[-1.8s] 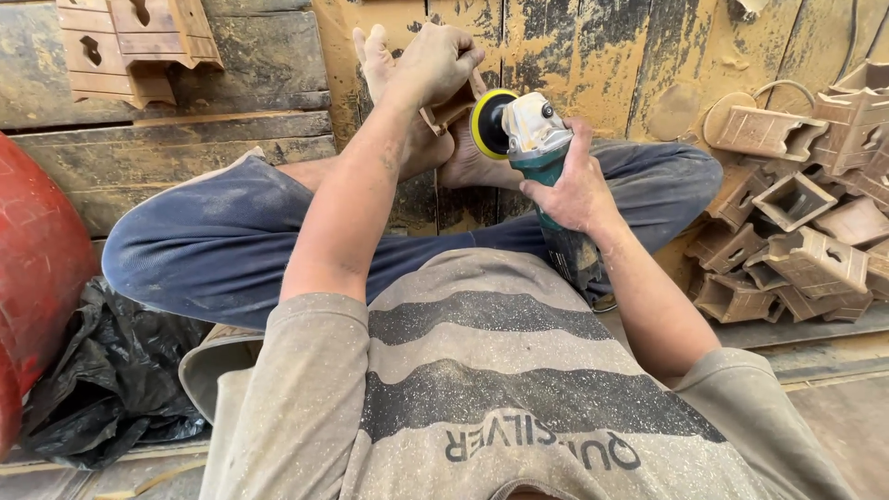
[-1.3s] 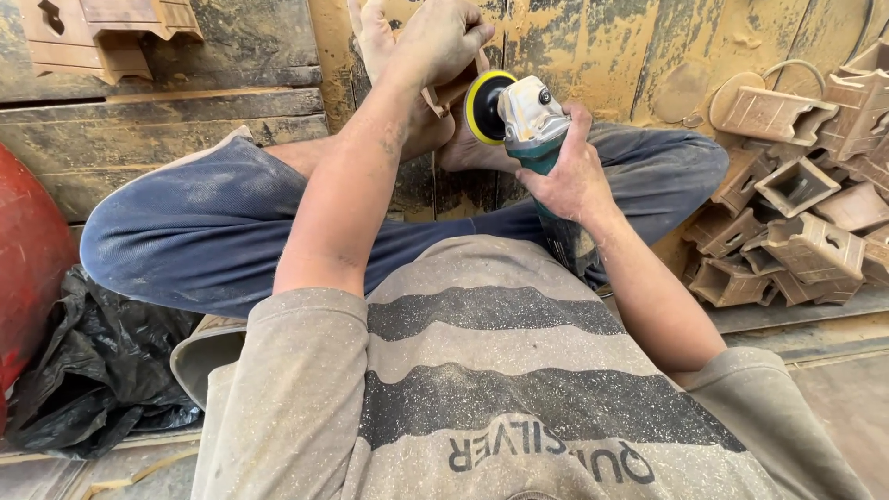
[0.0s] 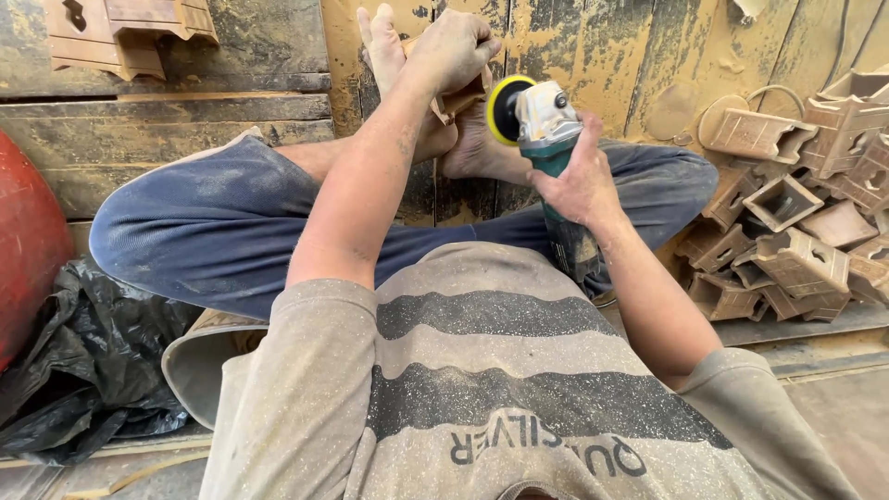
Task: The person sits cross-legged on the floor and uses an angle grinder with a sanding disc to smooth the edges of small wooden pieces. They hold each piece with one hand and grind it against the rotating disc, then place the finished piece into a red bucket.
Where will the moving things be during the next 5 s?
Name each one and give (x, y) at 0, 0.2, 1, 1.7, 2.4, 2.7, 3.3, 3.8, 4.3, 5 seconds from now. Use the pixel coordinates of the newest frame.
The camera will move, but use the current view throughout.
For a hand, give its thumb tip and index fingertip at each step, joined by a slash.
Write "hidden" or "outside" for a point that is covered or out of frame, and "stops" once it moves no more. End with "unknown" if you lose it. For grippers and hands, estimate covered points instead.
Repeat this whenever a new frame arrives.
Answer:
teal angle grinder with yellow sanding disc: (550, 147) (539, 151) (544, 153) (542, 170) (529, 170) (542, 167) (530, 172) (529, 168) (529, 172) (574, 171)
hollow carved wooden piece: (460, 92) (461, 91) (454, 101) (463, 81) (460, 85) (460, 83) (462, 83) (461, 82) (468, 78) (442, 57)
left hand: (498, 41)/(473, 60) (500, 40)/(469, 58) (488, 52)/(485, 60) (494, 29)/(483, 48) (494, 32)/(480, 46) (494, 33)/(481, 51) (496, 33)/(480, 51) (495, 31)/(485, 50) (500, 33)/(492, 52) (417, 55)/(425, 9)
right hand: (532, 173)/(571, 117) (526, 174)/(562, 119) (530, 173)/(569, 115) (529, 196)/(566, 137) (514, 195)/(549, 138) (525, 192)/(562, 138) (517, 196)/(548, 140) (516, 193)/(549, 136) (518, 192)/(550, 135) (552, 190)/(602, 138)

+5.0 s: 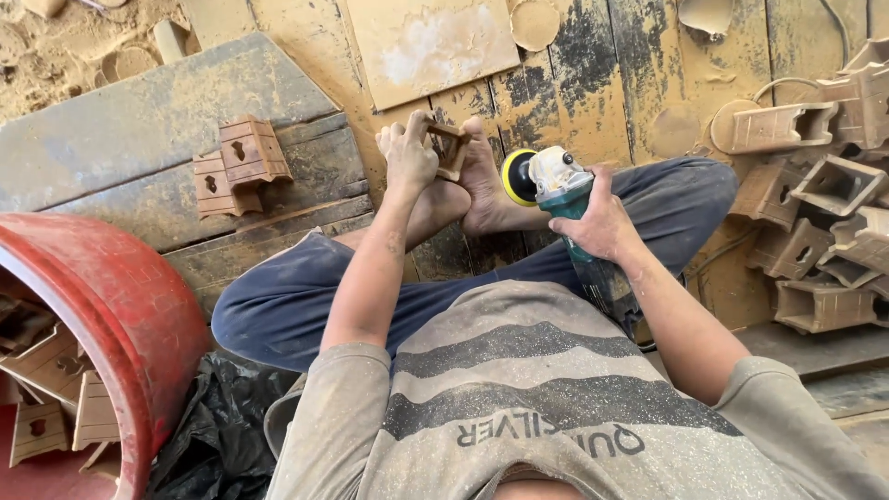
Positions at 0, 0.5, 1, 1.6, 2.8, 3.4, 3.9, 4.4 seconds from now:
teal angle grinder with yellow sanding disc: (565, 203) (556, 200) (560, 195) (561, 197) (530, 192) (545, 187) (538, 188) (532, 187)
hollow carved wooden piece: (443, 147) (440, 152) (445, 147) (445, 157) (452, 163) stops
left hand: (424, 151)/(422, 119) (430, 145)/(417, 135) (448, 153)/(417, 126) (447, 140)/(459, 126) (462, 124)/(463, 140) stops
right hand: (549, 222)/(584, 170) (541, 221)/(574, 168) (545, 219)/(579, 168) (545, 220)/(578, 167) (519, 213)/(541, 162) (529, 209)/(557, 162) (522, 210)/(552, 161) (520, 207)/(548, 156)

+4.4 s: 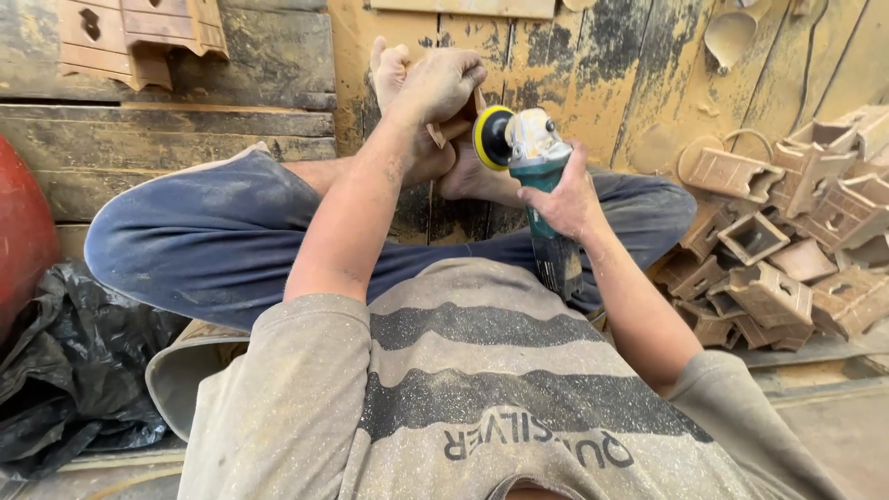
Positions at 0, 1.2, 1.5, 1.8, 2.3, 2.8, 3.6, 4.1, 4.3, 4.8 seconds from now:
teal angle grinder with yellow sanding disc: (539, 171) (536, 193) (522, 191) (522, 189) (534, 189) (527, 188) (581, 185) (558, 182) (554, 181) (534, 170)
hollow carved wooden piece: (453, 115) (465, 103) (465, 103) (466, 101) (468, 106) (466, 107) (451, 50) (451, 87) (450, 97) (451, 106)
left hand: (484, 68)/(475, 87) (496, 49)/(473, 65) (496, 52)/(474, 71) (487, 61)/(487, 58) (494, 56)/(487, 62) (497, 53)/(489, 60) (429, 48)/outside (438, 82)/(423, 71) (478, 55)/(472, 55) (480, 58)/(461, 76)
right hand: (521, 189)/(565, 142) (518, 215)/(558, 162) (506, 213)/(542, 161) (506, 211)/(544, 160) (516, 209)/(555, 162) (509, 207)/(548, 159) (556, 206)/(608, 167) (538, 204)/(583, 162) (534, 202)/(579, 155) (517, 192)/(556, 141)

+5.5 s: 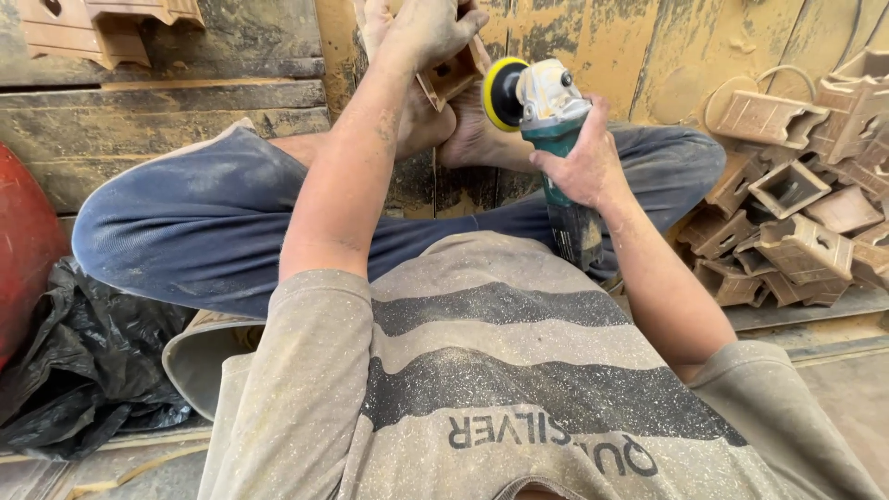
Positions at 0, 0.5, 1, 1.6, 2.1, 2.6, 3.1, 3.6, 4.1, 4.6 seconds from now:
teal angle grinder with yellow sanding disc: (554, 131) (546, 129) (549, 130) (551, 150) (526, 158) (541, 152) (528, 152) (538, 154) (530, 154) (596, 161)
hollow carved wooden piece: (450, 71) (449, 67) (450, 63) (456, 58) (459, 61) (462, 63) (467, 54) (470, 57) (469, 59) (469, 71)
left hand: (480, 19)/(464, 35) (484, 12)/(466, 29) (487, 9)/(473, 25) outside unknown
right hand: (533, 154)/(578, 103) (525, 153)/(571, 98) (527, 156)/(572, 104) (530, 175)/(574, 119) (507, 182)/(548, 120) (524, 176)/(571, 117) (511, 177)/(549, 119) (520, 180)/(563, 125) (514, 176)/(551, 122) (571, 181)/(628, 139)

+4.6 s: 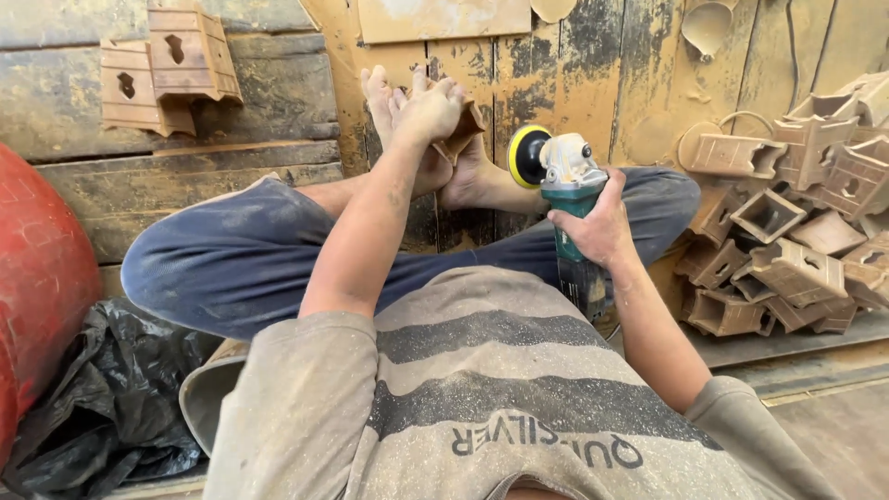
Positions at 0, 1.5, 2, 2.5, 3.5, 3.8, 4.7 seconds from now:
teal angle grinder with yellow sanding disc: (572, 194) (578, 197) (546, 187) (531, 189) (529, 165) (534, 163) (550, 149)
left hand: (456, 82)/(456, 83) (465, 152)/(440, 85) (464, 157)/(440, 108) (461, 146)/(445, 109) (463, 147)/(448, 110) (464, 148)/(451, 109) (459, 151)/(444, 103)
right hand: (552, 213)/(598, 174) (556, 210)/(603, 163) (529, 207)/(564, 158) (519, 210)/(549, 160) (514, 186)/(548, 134) (516, 186)/(552, 136) (527, 170)/(569, 126)

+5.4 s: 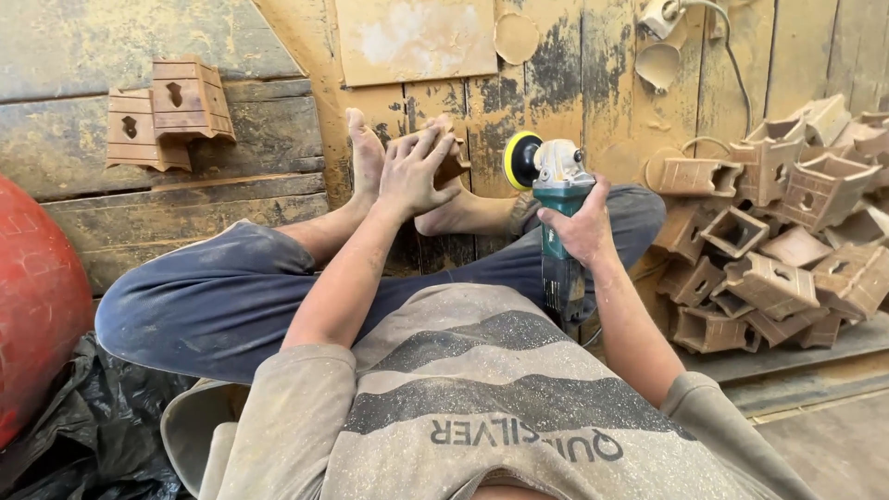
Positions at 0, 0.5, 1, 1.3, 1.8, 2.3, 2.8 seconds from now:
teal angle grinder with yellow sanding disc: (563, 196) (559, 210) (529, 212) (498, 210) (498, 213) (498, 210) (492, 182)
hollow carved wooden piece: (440, 158) (435, 176) (424, 154) (424, 159) stops
left hand: (450, 184)/(446, 139) (450, 185)/(436, 130) (433, 179)/(408, 136) (434, 181)/(408, 143) (429, 170)/(413, 142) (435, 177)/(415, 141) (436, 187)/(419, 142)
right hand: (538, 206)/(586, 171) (538, 225)/(581, 189) (510, 233)/(546, 186) (481, 230)/(512, 179) (486, 231)/(516, 182) (486, 231)/(513, 184) (475, 203)/(509, 153)

